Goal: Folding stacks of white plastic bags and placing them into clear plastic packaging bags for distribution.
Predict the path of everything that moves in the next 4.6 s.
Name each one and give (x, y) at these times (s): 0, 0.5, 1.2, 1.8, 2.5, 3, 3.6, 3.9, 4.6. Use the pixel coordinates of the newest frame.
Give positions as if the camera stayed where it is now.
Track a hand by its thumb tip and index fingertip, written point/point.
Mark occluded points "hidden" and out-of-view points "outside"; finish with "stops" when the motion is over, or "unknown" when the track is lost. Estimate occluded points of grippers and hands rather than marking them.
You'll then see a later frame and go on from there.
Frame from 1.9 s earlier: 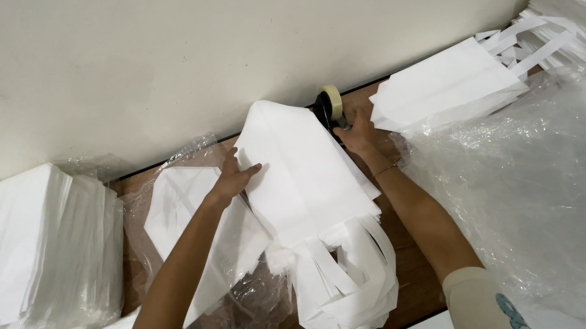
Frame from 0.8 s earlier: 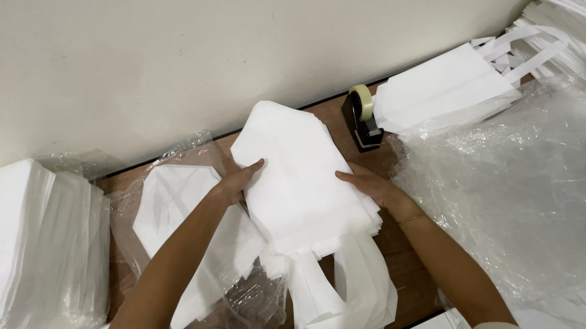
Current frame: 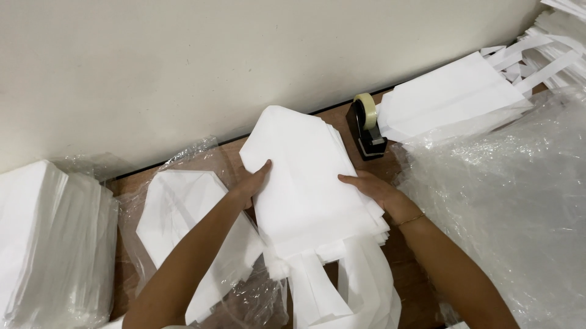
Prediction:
stack of white bags with handles: (311, 194) (332, 185) (336, 187) (297, 186) stops
plastic-wrapped pack of white bags: (23, 233) (23, 233) (23, 233) (23, 233) (23, 233) (27, 230) (24, 257) outside outside
left hand: (273, 158)/(246, 168) (299, 154)/(270, 160) (299, 165)/(273, 144) (230, 246)/(219, 214) outside outside outside outside outside
right hand: (334, 174)/(339, 175) (354, 169)/(367, 164) (363, 174)/(378, 144) (327, 202)/(326, 185) outside/(17, 259) outside/(33, 253) outside outside outside

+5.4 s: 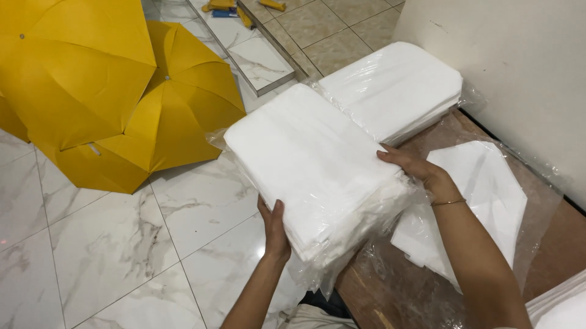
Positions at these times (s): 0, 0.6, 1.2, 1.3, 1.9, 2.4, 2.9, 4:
plastic-wrapped pack of white bags: (309, 166) (292, 141) (292, 145) (293, 145) (290, 142) (287, 138) stops
plastic-wrapped pack of white bags: (389, 93) (389, 93) (389, 93) (389, 93) (389, 93) (389, 93) (393, 89) (398, 14)
plastic-wrapped pack of white bags: (325, 260) (301, 224) stops
left hand: (282, 194)/(261, 189) (252, 161)/(236, 160) (258, 162)/(235, 164) (255, 163)/(229, 163) (261, 156)/(245, 151) (266, 115)/(227, 88) (364, 64)/(346, 54) outside
right hand: (369, 153)/(369, 143) (348, 139)/(344, 138) (349, 139)/(351, 133) (355, 135)/(361, 126) (350, 141)/(346, 126) (408, 112)/(425, 120) (396, 106)/(415, 125) outside

